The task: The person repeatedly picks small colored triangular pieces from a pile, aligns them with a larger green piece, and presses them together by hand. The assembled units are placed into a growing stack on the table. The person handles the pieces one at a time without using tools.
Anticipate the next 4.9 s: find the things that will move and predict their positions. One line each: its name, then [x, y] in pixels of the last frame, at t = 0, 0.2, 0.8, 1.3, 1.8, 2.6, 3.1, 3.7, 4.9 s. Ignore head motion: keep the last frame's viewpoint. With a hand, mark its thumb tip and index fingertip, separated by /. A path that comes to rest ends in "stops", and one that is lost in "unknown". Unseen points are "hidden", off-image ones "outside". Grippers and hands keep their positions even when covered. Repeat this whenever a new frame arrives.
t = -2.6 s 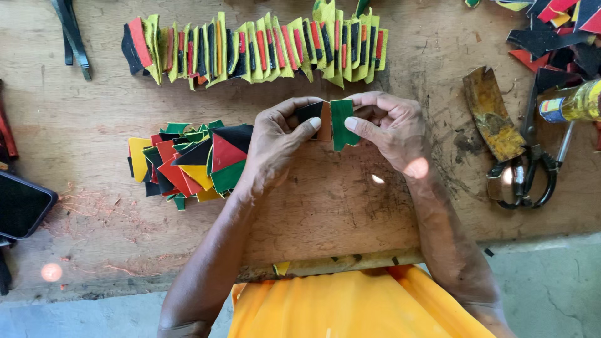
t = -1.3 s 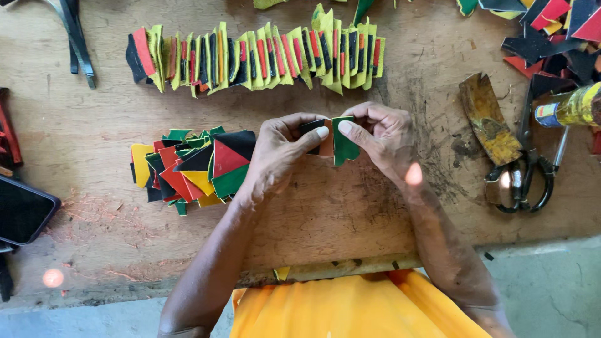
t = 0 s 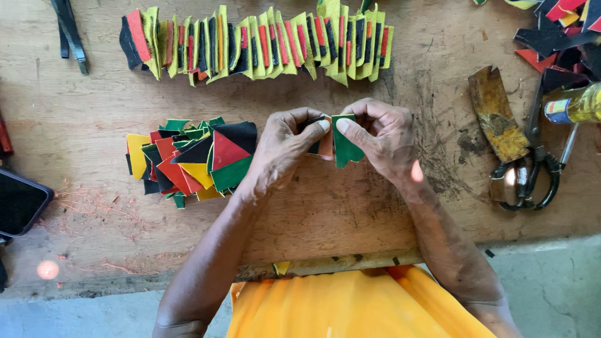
black and brown leather piece: [320, 137] [320, 138] [318, 121] [315, 124] [317, 117] [316, 118] [318, 117] stops
green rectangular leather piece: [347, 141] [347, 142] [346, 129] [343, 132] [344, 123] stops
left hand: [326, 123]/[332, 125] [327, 123]/[329, 125] [326, 127]/[327, 107] [326, 129]/[324, 112] [326, 130]/[323, 104] [328, 128]/[325, 108] [328, 132]/[327, 115] [328, 132]/[325, 114] [333, 128]/[330, 105]
right hand: [341, 122]/[342, 118] [340, 124]/[341, 122] [345, 128]/[343, 122] [341, 130]/[340, 127] [345, 132]/[339, 121] [343, 132]/[340, 125] [344, 136]/[343, 122] [345, 135]/[342, 118] [344, 124]/[337, 114]

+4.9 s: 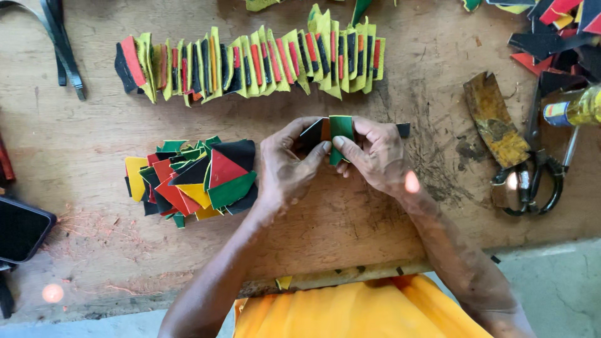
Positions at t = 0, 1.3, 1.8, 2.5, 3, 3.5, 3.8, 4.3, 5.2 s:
black and brown leather piece: [315, 134] [329, 157] [329, 158] [329, 159] [331, 157] [330, 167] [327, 146] [325, 148] [239, 191]
green rectangular leather piece: [341, 137] [353, 161] [349, 169] [352, 154] [351, 169] [332, 195] [345, 160] [352, 147] [248, 165]
small black rubbing strip: [403, 130] [379, 157] [333, 136] [342, 175] [338, 135] [372, 159] [375, 156] [382, 150] [382, 150]
left hand: [326, 145]/[322, 122] [325, 156]/[321, 138] [328, 166]/[322, 149] [320, 161]/[319, 150] [322, 161]/[322, 148] [329, 178]/[327, 151] [333, 155]/[329, 136] [342, 154]/[337, 143] [354, 180]/[370, 162]
right hand: [337, 140]/[330, 130] [377, 157]/[385, 152] [336, 133]/[348, 131] [339, 160]/[348, 156] [340, 136]/[351, 136] [376, 159]/[382, 151] [355, 170]/[359, 149] [349, 156]/[345, 147] [394, 66]/[400, 48]

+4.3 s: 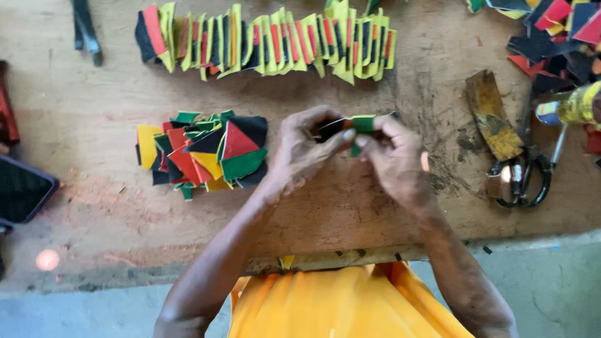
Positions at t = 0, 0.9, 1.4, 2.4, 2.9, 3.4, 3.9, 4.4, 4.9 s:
black and brown leather piece: [335, 129] [250, 159] stops
green rectangular leather piece: [362, 130] [261, 134] stops
black and red leather piece: [388, 46] [388, 46] [405, 47] [364, 104] [346, 129] [354, 114] [336, 119] stops
green pointed leather piece: hidden hidden [407, 48] [372, 106] [360, 132] [431, 101] [372, 123] [367, 122] [366, 123]
left hand: [352, 135]/[348, 124] [364, 158]/[382, 140] [388, 105]/[394, 59] [364, 95]/[369, 75] [346, 130]/[353, 94] [348, 122]/[347, 103] [340, 116]/[346, 103] stops
right hand: [358, 138]/[355, 129] [408, 54]/[415, 37] [396, 63]/[411, 32] [386, 122]/[382, 112] [362, 144]/[363, 110] [434, 98]/[446, 86] [373, 121]/[374, 99] [368, 120]/[370, 100] [367, 120]/[369, 100]

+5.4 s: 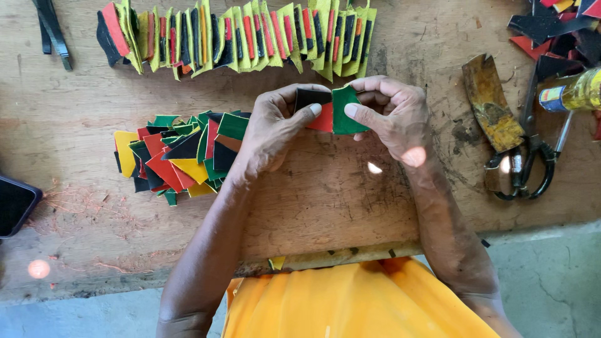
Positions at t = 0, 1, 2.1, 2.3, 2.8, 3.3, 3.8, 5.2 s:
black and red leather piece: [316, 109] [315, 103] [315, 118] [314, 120] [314, 126] stops
green pointed leather piece: [349, 110] [350, 105] [348, 123] [348, 124] [348, 130] [352, 130] [350, 131] [352, 125]
left hand: [320, 108]/[326, 91] [322, 108]/[327, 92] [321, 110]/[327, 106] [321, 112]/[327, 104] [327, 119]/[330, 111] [328, 120]/[329, 101] [329, 124]/[325, 95] [331, 123]/[323, 88]
right hand: [350, 106]/[351, 87] [351, 101]/[354, 82] [343, 111]/[347, 102] [343, 110]/[348, 105] [341, 115]/[345, 111] [347, 120]/[347, 109] [343, 122]/[347, 111] [342, 122]/[346, 110]

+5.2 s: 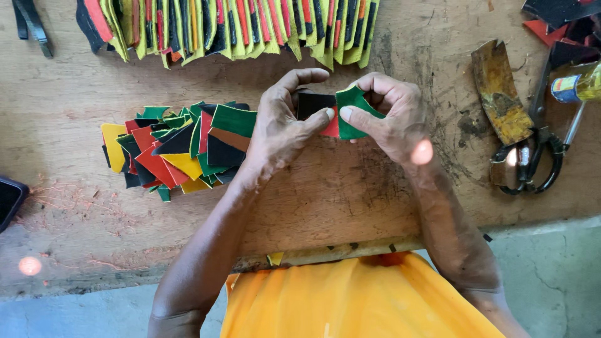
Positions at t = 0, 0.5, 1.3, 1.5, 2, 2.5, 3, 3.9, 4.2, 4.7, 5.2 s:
small black rubbing strip: hidden hidden hidden hidden hidden hidden hidden [391, 112] [348, 128] [342, 116] [336, 104]
black and red leather piece: [318, 113] [317, 98] [316, 95] [317, 89] [319, 88] [317, 87] [320, 101] [336, 131] [326, 127] [309, 120] [306, 121]
green pointed leather piece: [356, 113] [361, 98] [360, 95] [360, 94] [363, 93] [360, 92] [362, 104] [367, 122] [358, 113] [349, 109] [353, 116]
left hand: [334, 111]/[326, 72] [333, 112]/[322, 65] [334, 113]/[323, 74] [334, 111]/[327, 85] [334, 115]/[332, 89] [333, 111]/[332, 81] [343, 115]/[339, 94] [335, 139]/[329, 107] [328, 153]/[337, 136] [324, 149]/[326, 137] [326, 150]/[326, 141]
right hand: [346, 109]/[350, 96] [352, 114]/[350, 97] [347, 111]/[349, 101] [350, 107]/[351, 98] [347, 113]/[347, 95] [346, 110]/[345, 95] [351, 109]/[350, 106] [391, 116]/[406, 116] [352, 130]/[365, 126] [339, 119]/[354, 123] [345, 118]/[357, 122]

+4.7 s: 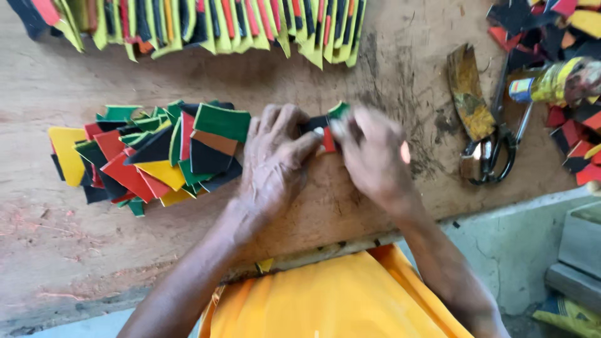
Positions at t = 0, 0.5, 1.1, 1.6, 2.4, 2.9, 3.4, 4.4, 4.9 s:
small black rubbing strip: [333, 118] [327, 105] [334, 108] [340, 109] [333, 129] hidden hidden hidden [325, 163]
black and red leather piece: [321, 132] [319, 133] [321, 136] [326, 139] [345, 156] stops
green pointed leather piece: [339, 111] [343, 119] [349, 128] [343, 129] [352, 106] stops
left hand: [316, 154]/[319, 141] [319, 156]/[320, 146] [320, 160]/[320, 142] [323, 153]/[320, 139] [315, 161]/[317, 151] [303, 158]/[313, 153] [303, 159]/[315, 152] [308, 157]/[308, 152] [307, 157]/[306, 150]
right hand: [333, 123]/[349, 127] [336, 121]/[348, 125] [360, 139]/[366, 141] [345, 117]/[355, 118] [332, 133]/[351, 123] [328, 131]/[350, 128] [327, 154]/[339, 144] [333, 138]/[344, 134] [327, 158]/[339, 158]

